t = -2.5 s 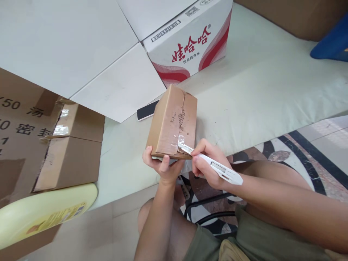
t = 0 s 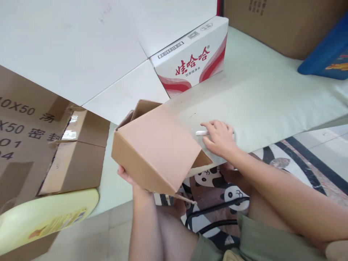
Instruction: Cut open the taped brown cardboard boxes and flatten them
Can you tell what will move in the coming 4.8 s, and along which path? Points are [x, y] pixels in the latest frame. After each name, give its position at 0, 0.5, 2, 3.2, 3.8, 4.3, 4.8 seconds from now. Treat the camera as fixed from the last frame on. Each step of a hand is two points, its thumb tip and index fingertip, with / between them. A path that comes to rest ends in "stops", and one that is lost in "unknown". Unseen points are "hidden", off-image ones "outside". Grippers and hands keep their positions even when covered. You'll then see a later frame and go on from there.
small brown cardboard box: [158, 149] [180, 169] [177, 144] [342, 14] [246, 26] stops
white utility knife: [203, 133] hidden hidden [209, 137] stops
left hand: [120, 164]/[129, 152] [147, 154]/[157, 152] [143, 151]/[148, 147] [145, 147]/[149, 148] [139, 157]/[139, 156] [120, 168]/[118, 170] [110, 175]/[108, 181]
right hand: [206, 135]/[201, 126] [209, 134]/[199, 136] [207, 129]/[205, 124] [301, 73]/[303, 81] [196, 122]/[196, 117] [94, 168]/[87, 166] [65, 194]/[60, 193]

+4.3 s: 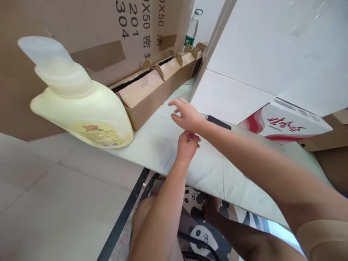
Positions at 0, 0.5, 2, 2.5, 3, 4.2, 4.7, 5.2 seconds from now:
white utility knife: [263, 181] [263, 181] [263, 181] [263, 181] [263, 181] outside outside [326, 192]
small brown cardboard box: [141, 98] [142, 96] [212, 166] [212, 139] [231, 150] hidden hidden [215, 157]
left hand: [198, 139]/[195, 139] [193, 137]/[185, 140] [227, 143]/[222, 137] [207, 137]/[207, 143] unknown
right hand: [174, 115]/[167, 108] [137, 110]/[135, 105] [266, 178]/[253, 170] [271, 199]/[276, 173] [270, 181]/[263, 162] outside [346, 190]/outside [317, 188]/[320, 189]

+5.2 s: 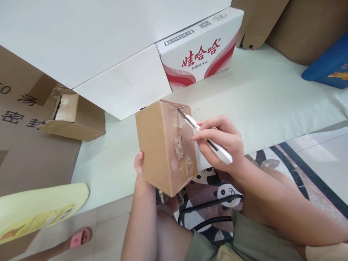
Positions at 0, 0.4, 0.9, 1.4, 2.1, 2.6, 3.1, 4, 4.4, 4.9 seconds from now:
white utility knife: [207, 138] [202, 136] [193, 155] [212, 133] [213, 144] [213, 144] [213, 144] [213, 144] hidden hidden
small brown cardboard box: [166, 147] [167, 146] [161, 138] [155, 130] [162, 131] [150, 131] [154, 126] [170, 124] [177, 131] [165, 150]
left hand: [140, 151]/[154, 145] [141, 150]/[152, 145] [139, 149]/[151, 142] [135, 143]/[148, 136] [158, 158]/[145, 136] [128, 149]/[121, 145] [134, 147]/[140, 142] [142, 151]/[143, 152] [149, 153]/[148, 148] unknown
right hand: [200, 140]/[193, 145] [197, 138]/[193, 140] [189, 150]/[186, 154] [206, 132]/[200, 127] [190, 148]/[177, 130] [188, 150]/[180, 144] [185, 151]/[179, 133] [189, 137]/[198, 131] [207, 124]/[203, 124] [203, 128]/[196, 128]

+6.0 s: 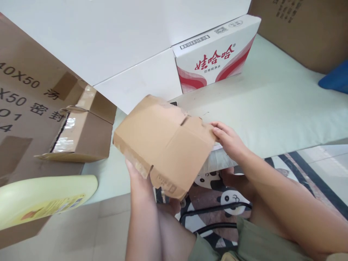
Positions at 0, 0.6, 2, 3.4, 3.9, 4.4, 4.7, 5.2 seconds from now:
small brown cardboard box: [165, 145] [169, 132] [173, 142] [173, 144] [174, 144] [176, 135] [182, 126] hidden
left hand: [131, 143]/[139, 144] [127, 143]/[137, 138] [138, 142]/[141, 138] [139, 143]/[142, 138] [142, 143]/[143, 139] [148, 142]/[145, 139] [140, 142]/[145, 141] [142, 142]/[145, 144]
right hand: [210, 129]/[206, 129] [204, 134]/[209, 136] [207, 131]/[212, 138] [206, 132]/[211, 139] [206, 131]/[211, 138] [203, 135]/[207, 140] [212, 128]/[212, 132] [295, 102]/[305, 108]

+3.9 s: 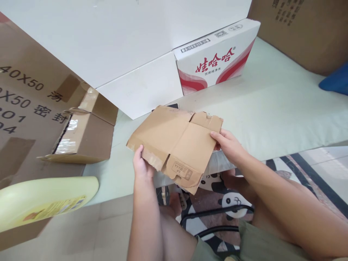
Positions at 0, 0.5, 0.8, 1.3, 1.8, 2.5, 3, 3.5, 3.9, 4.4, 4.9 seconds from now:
small brown cardboard box: [175, 145] [177, 136] [183, 128] [292, 63] [293, 22] stops
small brown cardboard box: [83, 138] [83, 138] [83, 138] [83, 138] [83, 138] [83, 138] [91, 143] [171, 174] [176, 159] [172, 149] [172, 152]
left hand: [143, 145]/[144, 141] [149, 144]/[146, 140] [142, 144]/[146, 142] [143, 143]/[147, 146] [142, 142]/[146, 144] [102, 175]/[101, 175] [78, 192]/[77, 193] [108, 168]/[107, 156] [134, 153]/[137, 150] [124, 154]/[124, 149] [139, 148]/[145, 142]
right hand: [207, 133]/[212, 139] [204, 137]/[208, 141] [213, 130]/[213, 134] [296, 104]/[306, 110] [306, 65]/[310, 53] [113, 151]/[108, 152] [79, 163]/[79, 168] unknown

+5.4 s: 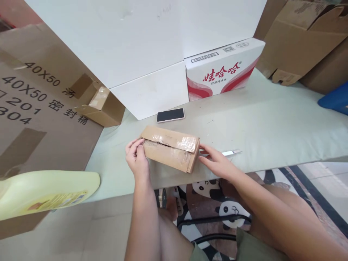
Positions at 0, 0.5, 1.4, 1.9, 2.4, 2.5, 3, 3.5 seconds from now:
white utility knife: [227, 153] [227, 153] [227, 153] [227, 153] [209, 153] [217, 150] [222, 150] [230, 153]
small brown cardboard box: [170, 149] [171, 162] [190, 145] [171, 142] [161, 138] [161, 137] [161, 136] [164, 139]
left hand: [140, 145]/[143, 140] [142, 146]/[148, 142] [155, 148]/[156, 146] [160, 156]/[158, 142] [144, 148]/[151, 142] [143, 148]/[151, 141] [145, 146]/[154, 138] [146, 147]/[156, 141]
right hand: [199, 156]/[194, 143] [193, 171]/[184, 150] [222, 147]/[218, 128] [205, 148]/[198, 143] [212, 155]/[211, 157] [211, 147]/[218, 149] [221, 148]/[217, 149] [219, 148]/[226, 153]

